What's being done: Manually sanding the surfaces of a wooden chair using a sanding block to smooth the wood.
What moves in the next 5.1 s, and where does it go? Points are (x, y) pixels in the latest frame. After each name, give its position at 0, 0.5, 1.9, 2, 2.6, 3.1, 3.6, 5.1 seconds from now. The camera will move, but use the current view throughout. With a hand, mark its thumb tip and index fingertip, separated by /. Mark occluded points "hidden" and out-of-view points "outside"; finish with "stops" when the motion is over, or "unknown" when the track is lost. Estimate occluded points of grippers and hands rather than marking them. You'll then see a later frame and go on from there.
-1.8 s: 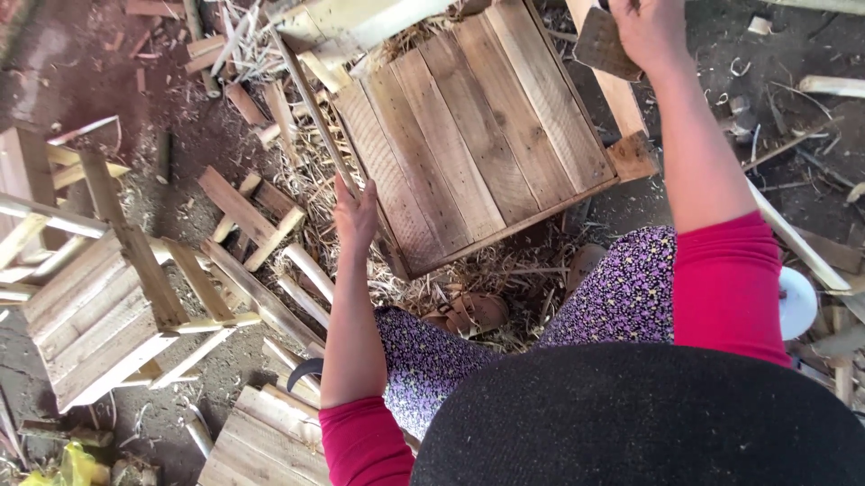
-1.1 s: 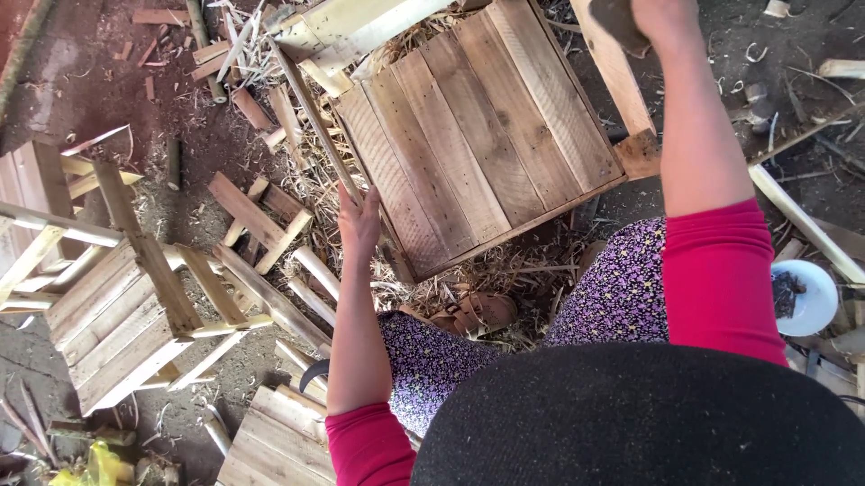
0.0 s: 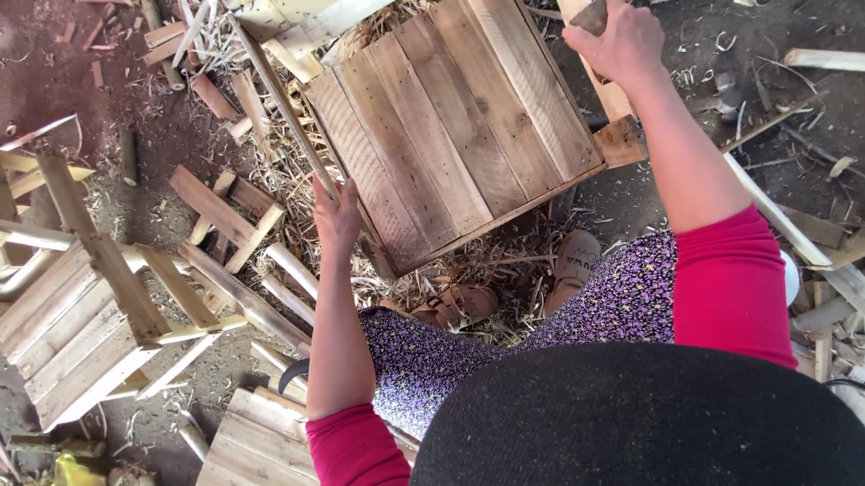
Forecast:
dark brown sanding block: (589, 18) (626, 27) (434, 173) (425, 180) (423, 192) (428, 195) (431, 196) (400, 110)
left hand: (349, 181)/(318, 169) (341, 180)/(322, 170) (340, 180)/(310, 165) (340, 179)/(310, 166) (348, 182)/(317, 165) (405, 190)/(391, 175) (417, 189)/(421, 176) (342, 200)/(306, 181)
right hand: (571, 33)/(608, 7) (606, 44)/(627, 17) (440, 168)/(439, 165) (430, 174)/(430, 171) (427, 184)/(413, 173) (436, 187)/(431, 183) (435, 225)/(426, 180) (401, 128)/(408, 103)

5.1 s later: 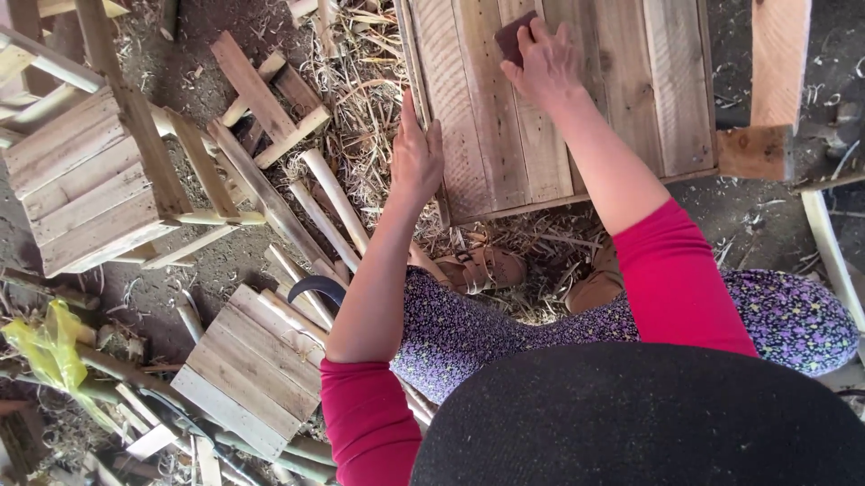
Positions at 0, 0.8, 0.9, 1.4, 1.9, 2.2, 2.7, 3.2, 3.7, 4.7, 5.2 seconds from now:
dark brown sanding block: (515, 38) (506, 2) (507, 9) outside outside outside (468, 10) (465, 1) (432, 15) outside (661, 1)
left hand: (434, 120)/(402, 88) (433, 127)/(402, 94) (433, 127)/(402, 95) (434, 131)/(403, 99) (431, 133)/(401, 101) (429, 133)/(397, 99) (432, 135)/(401, 100) (432, 137)/(400, 102) (438, 134)/(406, 100) (429, 139)/(403, 102) (425, 133)/(396, 99)
right hand: (509, 60)/(525, 33) (502, 28)/(518, 2) (505, 36)/(519, 9) outside outside (516, 14)/outside (470, 23)/outside (469, 18)/outside (424, 21)/(425, 1) outside unknown

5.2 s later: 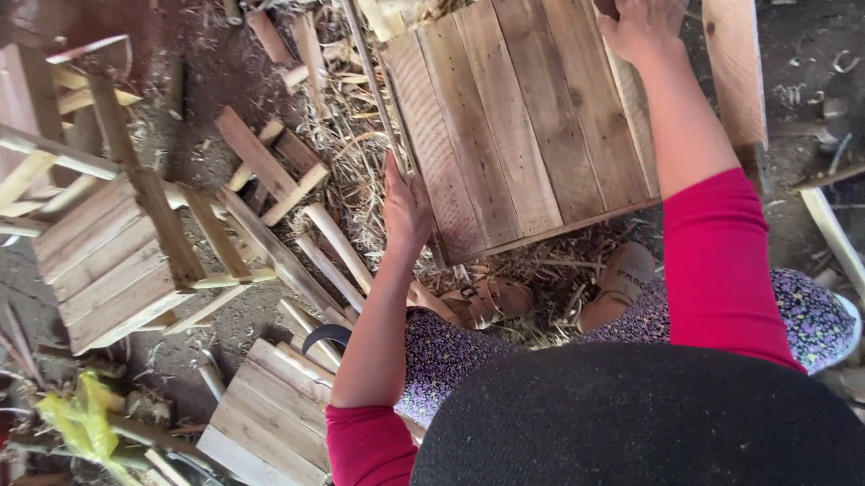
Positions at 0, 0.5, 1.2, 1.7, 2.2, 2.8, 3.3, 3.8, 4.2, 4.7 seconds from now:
dark brown sanding block: (623, 37) (636, 66) (624, 14) outside outside (640, 71) (636, 99) (626, 126) (629, 144) (631, 160)
left hand: (414, 179)/(385, 152) (416, 177)/(388, 147) (414, 176)/(386, 146) (414, 178)/(385, 147) (409, 178)/(383, 147) (413, 176)/(386, 145) (402, 167)/(375, 136) (406, 160)/(381, 136) (410, 162)/(382, 136) (408, 153)/(390, 137)

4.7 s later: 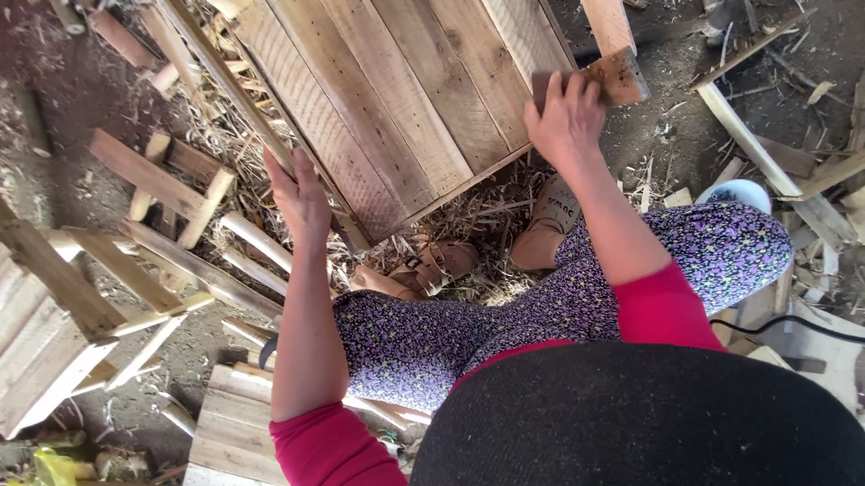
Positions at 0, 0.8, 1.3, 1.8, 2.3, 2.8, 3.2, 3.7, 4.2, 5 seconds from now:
dark brown sanding block: (545, 88) (554, 114) (537, 130) (537, 118) (517, 140) (506, 125) (502, 122) (497, 123) (493, 109) (467, 131)
left hand: (296, 149)/(273, 133) (295, 142)/(268, 136) (285, 145)/(269, 136) (289, 141)/(270, 136) (285, 138)/(265, 131) (282, 142)/(266, 132) (280, 150)/(263, 134) (282, 150)/(269, 127) (278, 152)/(265, 127) (274, 148)/(258, 127)
right hand: (532, 97)/(559, 72) (545, 131)/(568, 100) (527, 137)/(548, 114) (525, 131)/(545, 109) (508, 150)/(525, 127) (500, 131)/(516, 108) (495, 129)/(514, 106) (490, 129)/(509, 105) (486, 116)/(505, 89) (459, 143)/(474, 115)

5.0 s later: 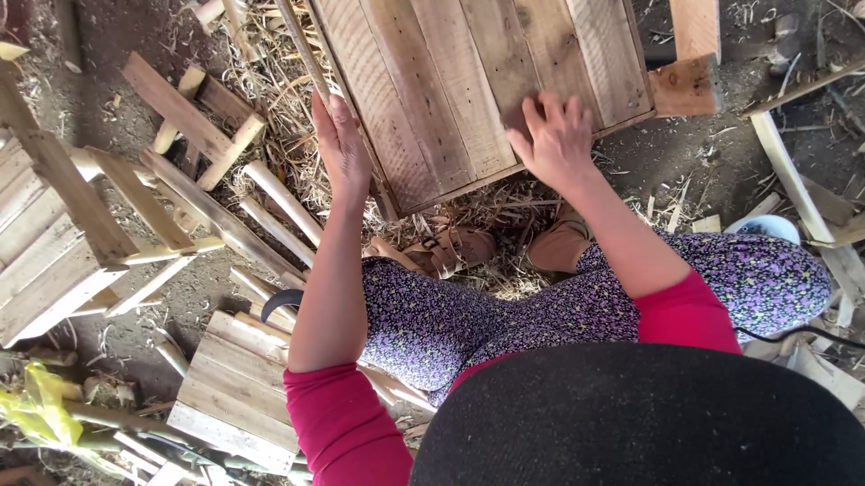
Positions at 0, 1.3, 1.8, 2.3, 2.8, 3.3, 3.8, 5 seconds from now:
dark brown sanding block: (520, 119) (473, 123) (460, 135) (441, 145) (438, 144) (397, 158) (491, 153) (583, 148)
right hand: (510, 129)/(529, 103) (468, 138)/(483, 110) (449, 163)/(459, 130) (439, 159)/(450, 128) (433, 159)/(444, 128) (392, 176)/(401, 142) (486, 169)/(486, 146) (575, 152)/(604, 124)

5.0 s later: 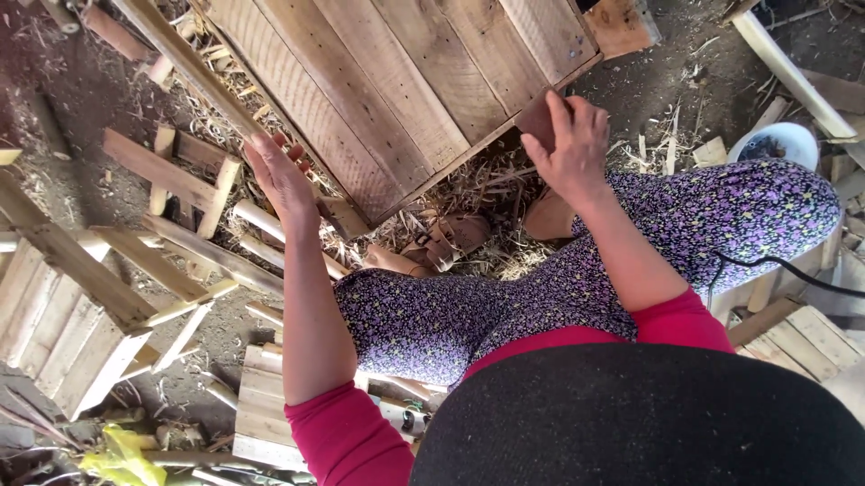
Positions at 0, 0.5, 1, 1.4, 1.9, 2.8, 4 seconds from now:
dark brown sanding block: (537, 119) (540, 116) (523, 124) (487, 157) (466, 180) (477, 174) (523, 114)
left hand: (254, 139)/(261, 125) (254, 141)/(260, 124) (258, 131)/(255, 122) (257, 133)/(256, 117) (262, 133)/(246, 114) (261, 135)/(246, 118) (253, 138)/(271, 123)
right hand: (530, 126)/(553, 89) (540, 123)/(560, 85) (516, 134)/(532, 99) (478, 167)/(493, 127) (454, 193)/(459, 160) (468, 179)/(471, 142) (516, 120)/(536, 92)

